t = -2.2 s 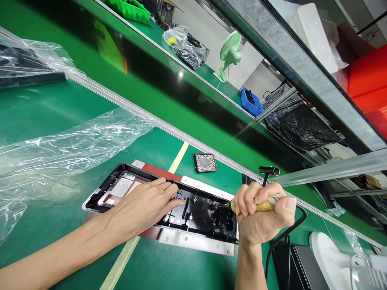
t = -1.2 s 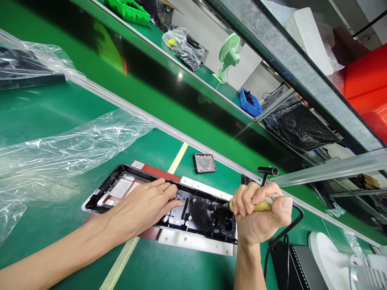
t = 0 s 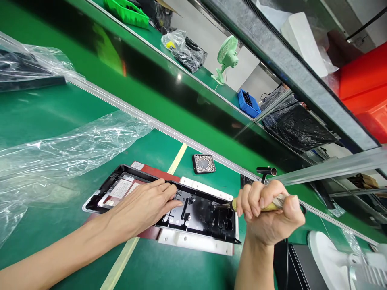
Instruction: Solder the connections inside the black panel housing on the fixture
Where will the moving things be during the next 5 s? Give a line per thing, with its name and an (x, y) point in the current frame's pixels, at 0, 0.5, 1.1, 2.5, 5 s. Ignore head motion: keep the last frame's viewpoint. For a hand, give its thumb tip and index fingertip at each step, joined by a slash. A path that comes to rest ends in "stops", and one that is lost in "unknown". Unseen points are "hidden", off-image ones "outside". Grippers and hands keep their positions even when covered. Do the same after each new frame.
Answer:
yellow-handled soldering iron: (257, 205) (264, 216) (232, 221) (227, 225) (232, 215)
left hand: (179, 201)/(164, 202) (179, 201)/(165, 202) (180, 203)/(168, 206) (219, 208)/(201, 225) (234, 192)/(219, 204)
right hand: (294, 194)/(265, 208) (326, 213)/(276, 224) (284, 210)/(243, 225) (238, 204)/(209, 195) (242, 205)/(218, 211)

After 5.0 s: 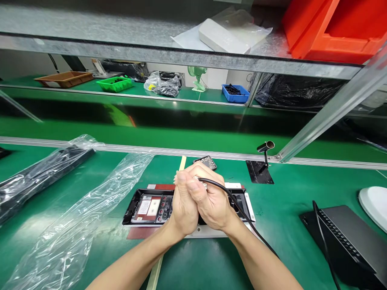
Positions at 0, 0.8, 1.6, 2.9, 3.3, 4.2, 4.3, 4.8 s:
right hand: (187, 181)/(181, 192) (188, 180)/(190, 194) stops

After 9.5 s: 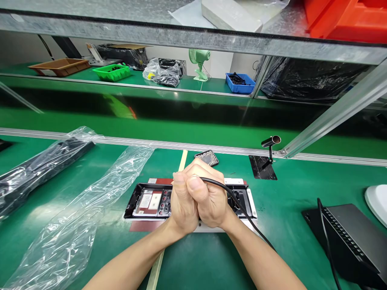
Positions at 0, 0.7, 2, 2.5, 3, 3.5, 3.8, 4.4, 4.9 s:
left hand: (185, 175)/(197, 191) (182, 175)/(198, 193) (180, 176)/(200, 192) (181, 177)/(199, 192) (180, 177)/(194, 192) (186, 177)/(202, 192) (185, 177)/(197, 195) (181, 177)/(203, 191) (187, 178)/(212, 189)

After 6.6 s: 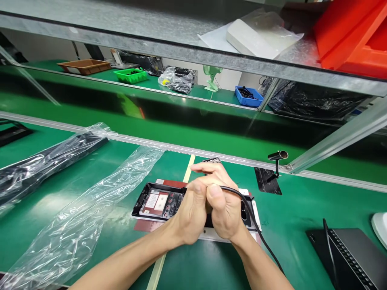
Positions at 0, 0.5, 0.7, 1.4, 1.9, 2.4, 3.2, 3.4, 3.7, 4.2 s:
yellow-handled soldering iron: (209, 193) (197, 205) (192, 203) (188, 205) stops
left hand: (202, 185)/(228, 193) (180, 181)/(181, 196) (187, 191)/(180, 202) (190, 203)/(181, 204) stops
right hand: (208, 186)/(187, 188) (209, 188)/(194, 204) (206, 187)/(195, 203) (211, 189)/(192, 203) (213, 191)/(192, 203) (209, 188)/(190, 203) (206, 188)/(189, 204) (206, 189)/(190, 203) stops

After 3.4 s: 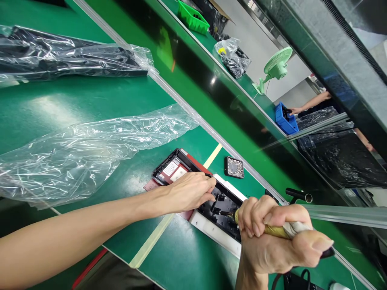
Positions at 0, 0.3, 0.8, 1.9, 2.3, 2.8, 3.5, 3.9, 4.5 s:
yellow-handled soldering iron: (261, 226) (261, 225) (262, 226) (267, 229) (282, 232) (279, 229) (269, 226) stops
right hand: (323, 234)/(271, 226) (322, 233)/(271, 227) (329, 233)/(273, 227) (322, 236)/(276, 233) (365, 252)/(301, 242) (354, 241)/(301, 237) (333, 231)/(286, 232) (340, 237)/(284, 233) (344, 241)/(284, 233)

